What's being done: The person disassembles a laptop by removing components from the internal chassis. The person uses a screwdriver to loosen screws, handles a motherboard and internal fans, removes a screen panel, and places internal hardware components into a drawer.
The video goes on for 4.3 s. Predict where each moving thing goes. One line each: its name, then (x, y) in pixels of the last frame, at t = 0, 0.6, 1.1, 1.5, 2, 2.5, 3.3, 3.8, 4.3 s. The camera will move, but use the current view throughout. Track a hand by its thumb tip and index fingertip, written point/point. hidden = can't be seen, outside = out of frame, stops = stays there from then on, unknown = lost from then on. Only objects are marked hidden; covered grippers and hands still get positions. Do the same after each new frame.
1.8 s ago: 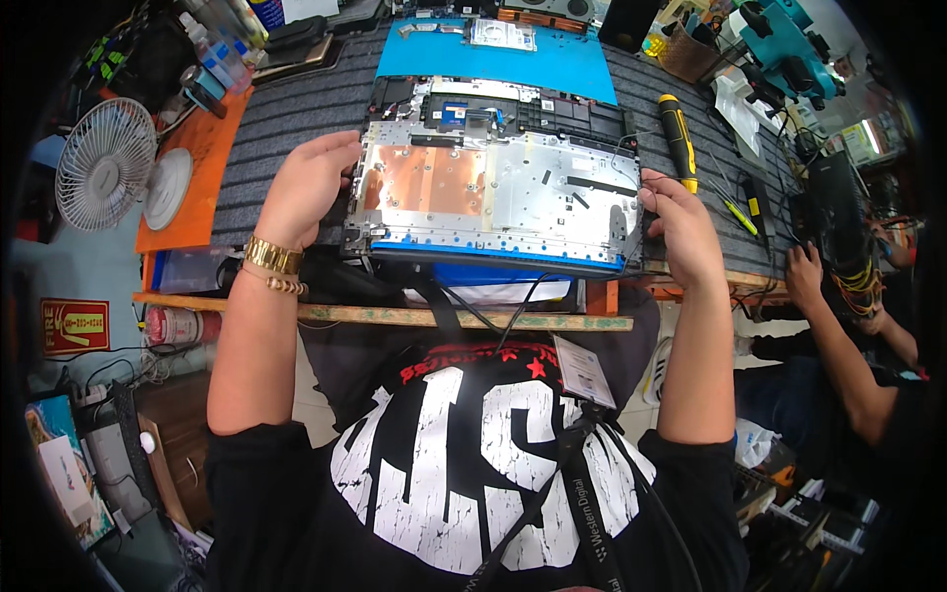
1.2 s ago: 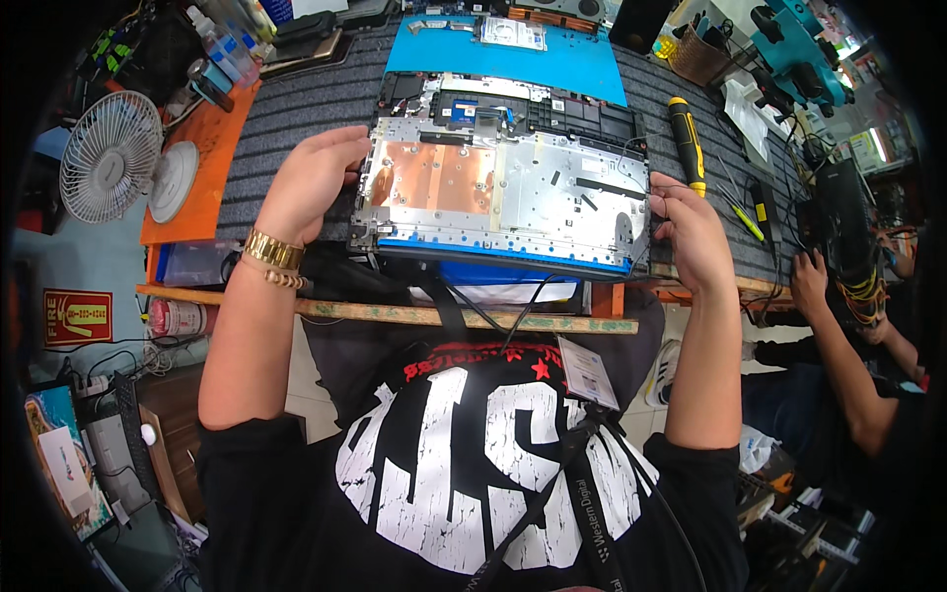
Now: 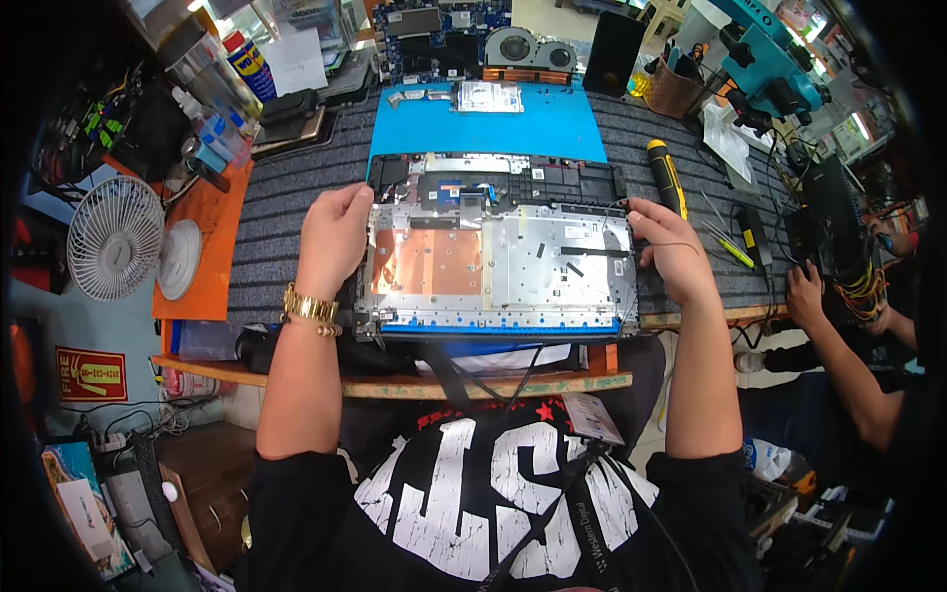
laptop chassis with silver and copper plate: (499, 252) (496, 242) (490, 241) (488, 240) (497, 243) (500, 243) (497, 219) stops
left hand: (369, 191)/(368, 188) (347, 188)/(363, 179) (332, 183)/(361, 181) (347, 189)/(368, 179) (349, 202)/(364, 186) (347, 218)/(357, 194) (327, 217)/(353, 187) (315, 212)/(351, 190) (291, 217)/(347, 189)
right hand: (635, 215)/(633, 206) (656, 220)/(643, 201) (676, 222)/(653, 194) (670, 221)/(653, 195) (643, 264)/(641, 243) (630, 276)/(637, 262) (654, 239)/(652, 224) (659, 229)/(647, 219) (673, 229)/(652, 217)

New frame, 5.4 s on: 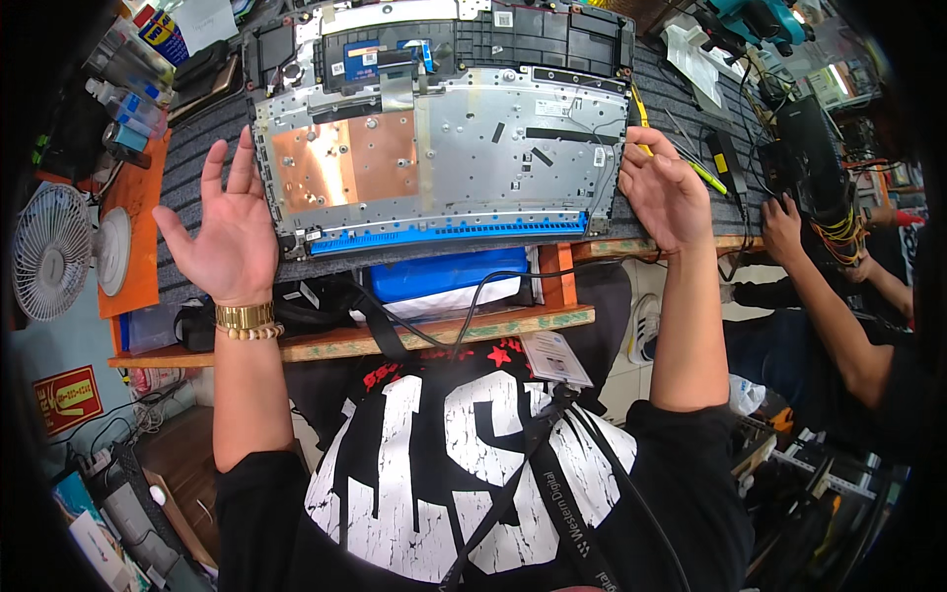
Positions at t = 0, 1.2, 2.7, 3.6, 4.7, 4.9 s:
laptop chassis with silver and copper plate: (440, 126) (437, 135) (459, 149) (464, 139) (439, 145) (431, 148)
left hand: (159, 203)/(228, 139) (154, 209)/(233, 135) (293, 269)/(286, 243) (294, 264)/(285, 241) (304, 262)/(290, 245) (304, 266)/(289, 251)
right hand: (664, 159)/(626, 131) (671, 155)/(626, 132) (598, 237)/(600, 219) (591, 242)/(603, 220) (604, 242)/(619, 225) (605, 245)/(618, 229)

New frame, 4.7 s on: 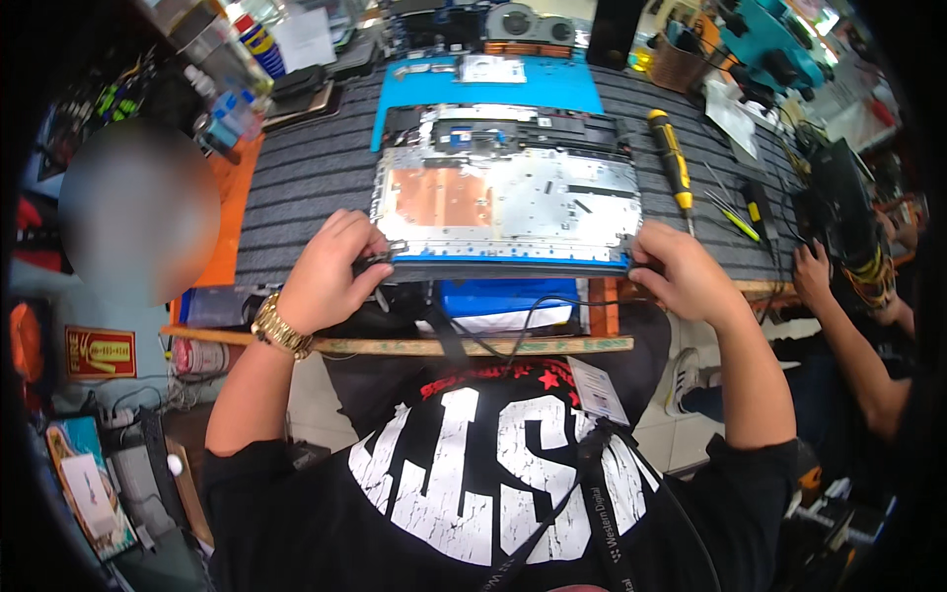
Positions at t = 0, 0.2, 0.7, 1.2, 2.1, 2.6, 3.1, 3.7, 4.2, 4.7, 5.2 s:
laptop chassis with silver and copper plate: (506, 186) (500, 189) (504, 192) (519, 194) (513, 193) (513, 192) (513, 191) (492, 191) (451, 189) stops
thin metal pry tool: (718, 181) (718, 181) (718, 181) (718, 181) (718, 181) (718, 182) (738, 216) (554, 250) (453, 255) (447, 255) (442, 261)
right hand: (641, 278)/(653, 262) (641, 281)/(652, 266) (643, 281)/(649, 268) (644, 281)/(650, 277) (729, 210)/(729, 193) (729, 216)/(732, 210) (742, 194)/(727, 172) (509, 240)/(501, 225) (429, 259)/(430, 251) (420, 261)/(423, 255) (421, 262)/(421, 258)

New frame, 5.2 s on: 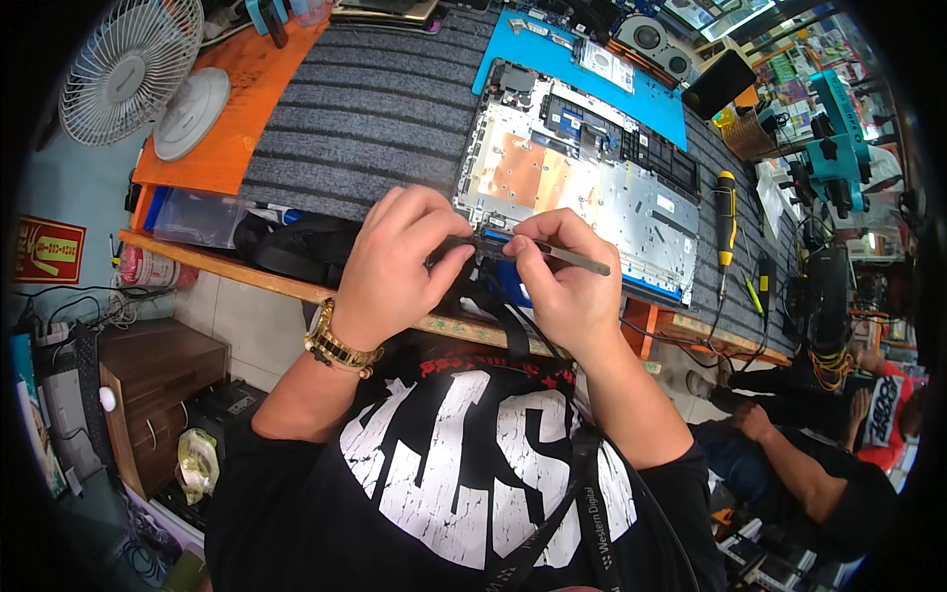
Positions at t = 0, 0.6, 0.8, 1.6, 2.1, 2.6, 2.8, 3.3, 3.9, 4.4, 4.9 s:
thin metal pry tool: (547, 250) (549, 259) (550, 259) (552, 268) (550, 271) (549, 275) (554, 273) (559, 276) (795, 278) (774, 269) (755, 262)
left hand: (464, 250)/(463, 233) (463, 250)/(462, 233) (462, 247)/(461, 233) (466, 255)/(472, 230) (465, 252)/(474, 227) (466, 251)/(479, 226) (465, 250)/(479, 227) (467, 252)/(476, 231) (442, 243)/(456, 201) (489, 98)/(457, 87) (496, 88)/(470, 85)
right hand: (521, 242)/(520, 238) (521, 249)/(523, 240) (523, 251)/(525, 241) (528, 259)/(528, 251) (522, 259)/(525, 251) (522, 259)/(520, 252) (523, 260)/(521, 251) (523, 264)/(526, 256) (787, 265)/(769, 274) (760, 236)/(758, 240) (700, 197)/(692, 199)

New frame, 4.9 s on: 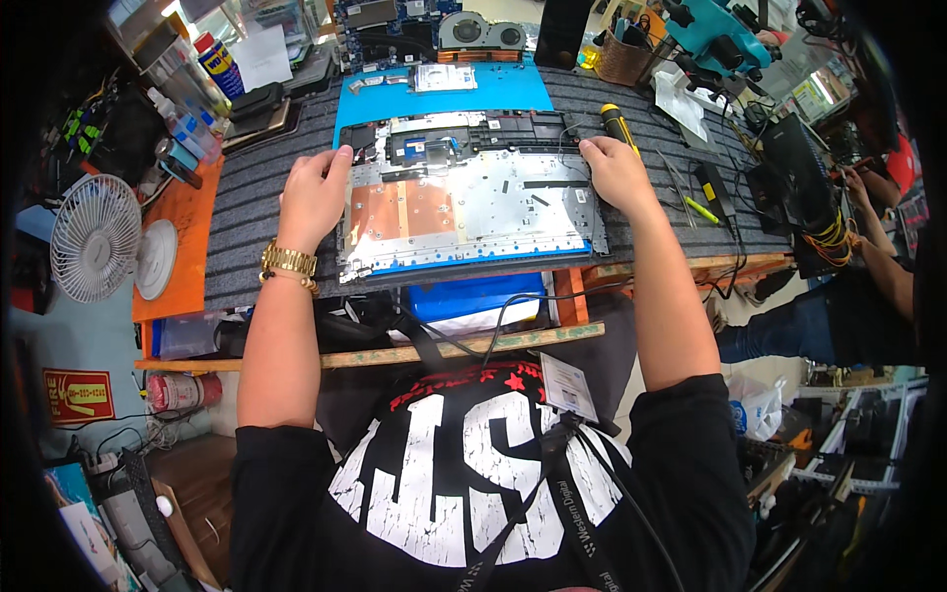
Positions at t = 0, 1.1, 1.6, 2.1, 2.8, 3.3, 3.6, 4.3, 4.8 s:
laptop chassis with silver and copper plate: (468, 195) (465, 196) (462, 194) (464, 187) (458, 174) (459, 161) (458, 157) (427, 99) (374, 85)
left hand: (347, 153)/(338, 157) (326, 149)/(337, 161) (325, 147)/(342, 158) (321, 146)/(338, 150) (310, 134)/(325, 123) (306, 133)/(322, 114) (300, 134)/(317, 109) (278, 129)/(283, 97) (230, 142)/(222, 111)
right hand: (584, 144)/(585, 151) (591, 137)/(581, 142) (599, 139)/(586, 139) (599, 130)/(586, 130) (614, 118)/(611, 106) (609, 107)/(602, 98) (606, 98)/(599, 92) (575, 6)/(568, 0) outside

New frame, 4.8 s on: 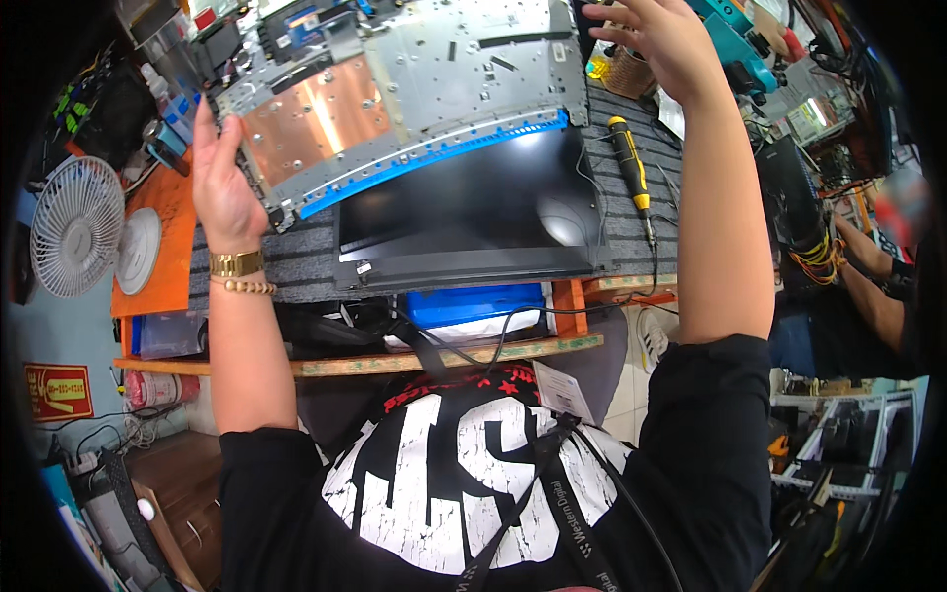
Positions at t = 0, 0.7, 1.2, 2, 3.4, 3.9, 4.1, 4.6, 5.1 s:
laptop chassis with silver and copper plate: (392, 74) (386, 68) (393, 72) (411, 79) (402, 77) (407, 81) (404, 80) (402, 81) (399, 73)
tiny brass screw insert: hidden hidden hidden (594, 198) (661, 169) (674, 170) (673, 171) (666, 124) hidden
left hand: (230, 122)/(224, 87) (218, 125)/(216, 97) (222, 129)/(223, 99) (229, 135)/(238, 106) (236, 135)/(247, 118) (232, 138)/(245, 118) (228, 138)/(243, 114) stops
right hand: outside (603, 216)/(605, 202) (603, 211)/(603, 207) (601, 209)/(605, 205) (670, 169)/(657, 168) (689, 171)/(667, 173) (691, 171)/(668, 174) (679, 126)/(663, 125) (569, 102)/(576, 100)

